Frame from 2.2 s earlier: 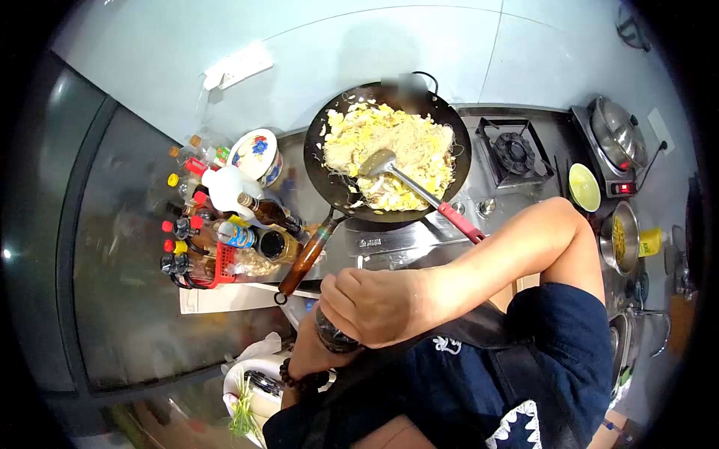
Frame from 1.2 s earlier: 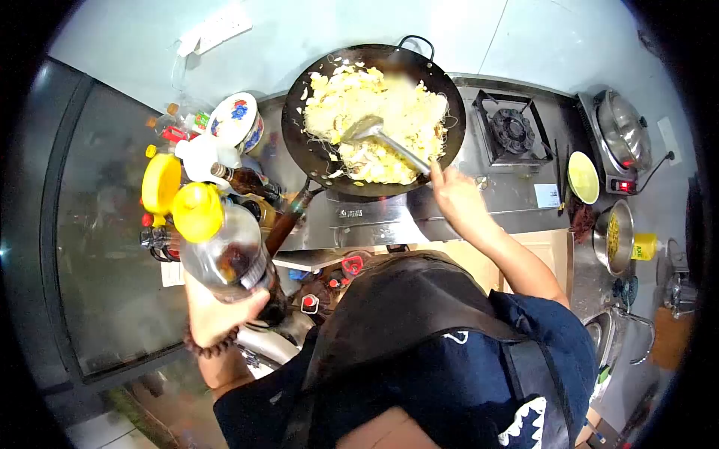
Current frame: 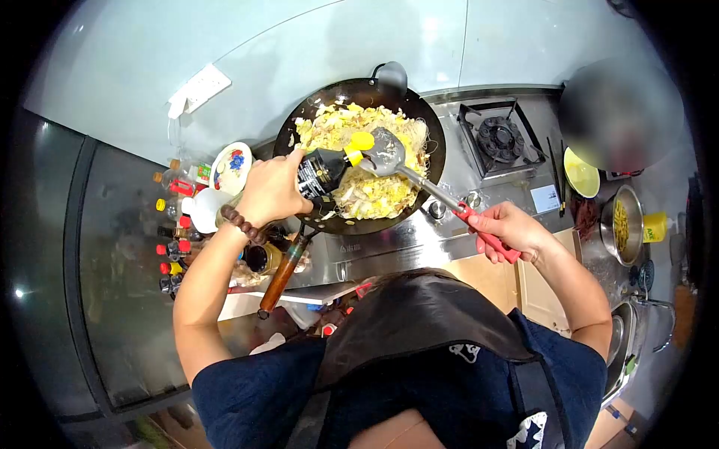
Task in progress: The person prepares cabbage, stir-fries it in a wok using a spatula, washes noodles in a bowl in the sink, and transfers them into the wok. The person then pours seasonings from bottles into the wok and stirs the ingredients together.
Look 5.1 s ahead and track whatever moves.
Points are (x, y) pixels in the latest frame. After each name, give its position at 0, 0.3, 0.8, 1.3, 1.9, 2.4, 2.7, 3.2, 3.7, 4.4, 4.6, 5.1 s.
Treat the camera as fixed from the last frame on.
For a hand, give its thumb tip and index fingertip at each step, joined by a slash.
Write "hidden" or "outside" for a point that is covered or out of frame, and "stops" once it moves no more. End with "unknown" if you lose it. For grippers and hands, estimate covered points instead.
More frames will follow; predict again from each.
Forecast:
dark sauce bottle with yellow flip cap: (319, 172) (324, 142) (257, 162) (285, 182) (243, 165) (293, 171) (320, 179) (298, 170) (298, 184) (163, 254) (153, 306) (228, 291)
metal spatula with red handle: (434, 191) (431, 178) (433, 145) (375, 194) (352, 153) (389, 178) (416, 189) (456, 156) (398, 202) (416, 85) (445, 110) (375, 146)
left hand: (305, 201)/(300, 159) (313, 174)/(302, 134) (262, 188)/(240, 152) (275, 209)/(267, 175) (249, 192)/(225, 160) (286, 198)/(277, 159) (305, 206)/(304, 164) (299, 197)/(284, 156) (292, 209)/(280, 179) (172, 233)/(155, 220) (167, 291)/(139, 288) (244, 281)/(223, 286)
right hand: (470, 217)/(475, 237) (472, 201)/(475, 221) (477, 195)/(480, 202) (420, 208)/(423, 226) (394, 181)/(406, 178) (440, 189)/(442, 210) (472, 205)/(473, 224) (508, 209)/(501, 217) (460, 219)/(455, 236) (447, 78)/(469, 73) (459, 95)/(487, 80) (438, 147)/(404, 132)

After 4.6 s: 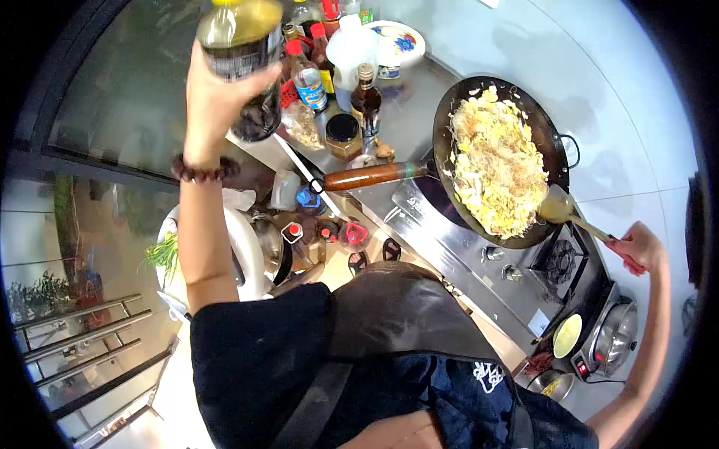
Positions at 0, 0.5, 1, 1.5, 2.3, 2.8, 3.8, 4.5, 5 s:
dark sauce bottle with yellow flip cap: (245, 62) (287, 127) (312, 101) stops
metal spatula with red handle: (591, 230) (550, 193) (524, 214) (532, 182) (557, 143) (545, 212) (542, 196) (571, 215) (540, 208)
left hand: (277, 66)/(240, 28) (309, 134)/(282, 117) (295, 143)/(281, 125) (352, 189)/(359, 160) stops
right hand: (610, 241)/(628, 259) (581, 251)/(579, 219) (551, 286)/(553, 254) (553, 227)/(557, 212) (586, 177)/(583, 178) (575, 273)/(577, 245) (560, 216)/(554, 221) (586, 258)/(576, 253) (560, 278)/(565, 244)

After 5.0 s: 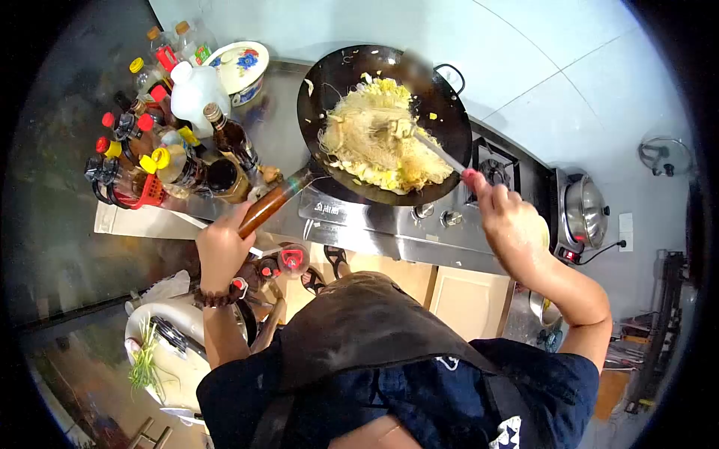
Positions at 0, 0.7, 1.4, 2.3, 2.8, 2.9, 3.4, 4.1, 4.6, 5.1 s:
metal spatula with red handle: (440, 153) (420, 163) (419, 139) (497, 119) (446, 129) (452, 160) (426, 169) (411, 155) (412, 124) (428, 151)
right hand: (497, 207)/(484, 173) (475, 200)/(468, 179) (467, 160)/(467, 153) (526, 124)/(539, 128) (506, 165)/(493, 141) (520, 215)/(510, 185) (471, 211)/(463, 186) (458, 195)/(456, 180) (455, 163)/(449, 151) (470, 191)/(469, 179)

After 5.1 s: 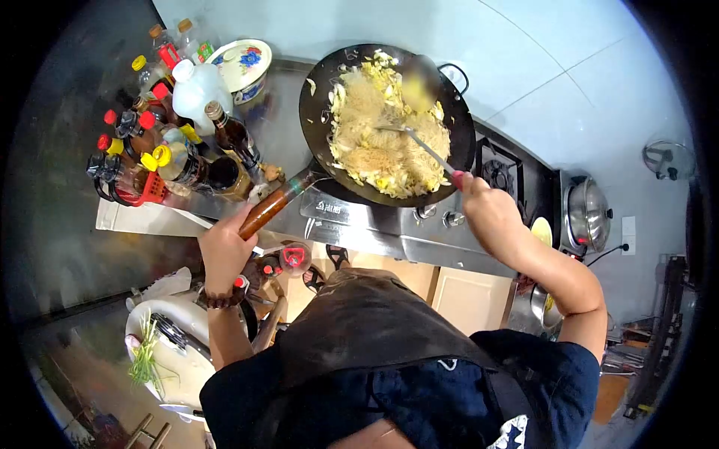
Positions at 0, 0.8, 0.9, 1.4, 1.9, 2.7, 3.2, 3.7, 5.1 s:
metal spatula with red handle: (430, 152) (431, 91) (421, 118) (423, 161) (420, 139) (449, 177) (499, 115) (448, 130) (492, 128)
right hand: (472, 192)/(472, 180) (473, 105)/(461, 88) (494, 146)/(477, 120) (478, 203)/(480, 189) (459, 178)/(461, 172) (490, 213)/(493, 209) (528, 126)/(545, 136) (511, 165)/(500, 144) (543, 155)/(548, 151)

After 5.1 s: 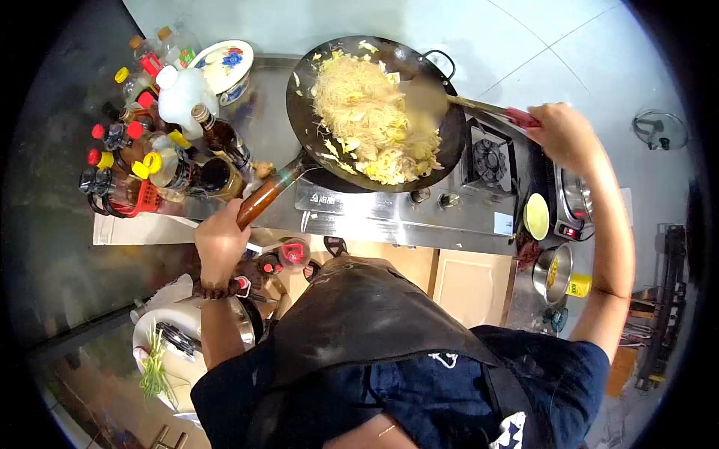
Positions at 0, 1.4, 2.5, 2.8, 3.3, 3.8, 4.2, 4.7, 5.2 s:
metal spatula with red handle: (479, 106) (465, 124) (470, 100) (419, 91) (420, 117) (442, 158) (467, 83) (397, 93) (407, 136)
left hand: (245, 224)/(240, 205) (244, 224)/(241, 208) (267, 244)/(259, 223) (257, 232)/(250, 214) (252, 229)/(250, 216) (248, 229)/(244, 212) (243, 221)/(241, 204) (245, 222)/(243, 207) (240, 215)/(239, 202)
right hand: (532, 129)/(537, 124) (501, 173)/(499, 156) (503, 110)/(520, 124) (469, 122)/(463, 109) (472, 163)/(469, 151) (499, 205)/(494, 189) (517, 106)/(514, 105) (474, 103)/(450, 84) (467, 175)/(460, 157)

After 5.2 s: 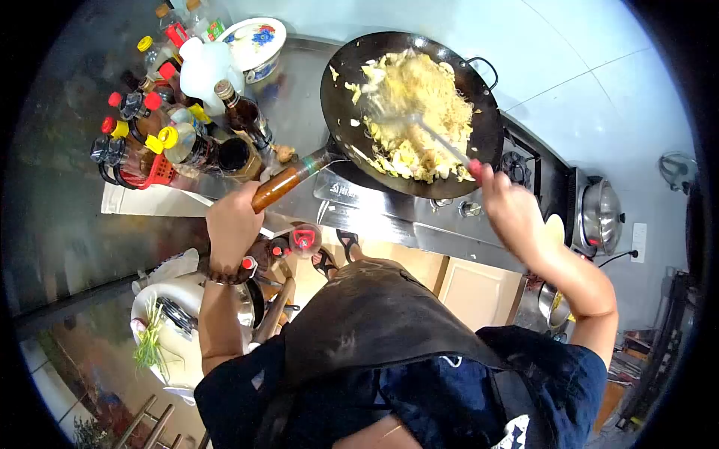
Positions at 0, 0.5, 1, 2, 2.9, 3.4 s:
metal spatula with red handle: (442, 141) (525, 123) (464, 114) (441, 159) (483, 171) (540, 197)
black wok with wooden handle: (411, 114) (414, 116) (417, 110) (410, 121) (423, 124) (449, 136)
left hand: (256, 201)/(256, 188) (259, 202)/(257, 189) (259, 206)/(257, 188) (257, 207)/(257, 193) (258, 200)/(252, 187) (274, 230)/(262, 206)
right hand: (497, 192)/(493, 172) (581, 152)/(583, 161) (504, 150)/(497, 140) (495, 219)/(487, 193) (536, 232)/(524, 198) (598, 230)/(581, 205)

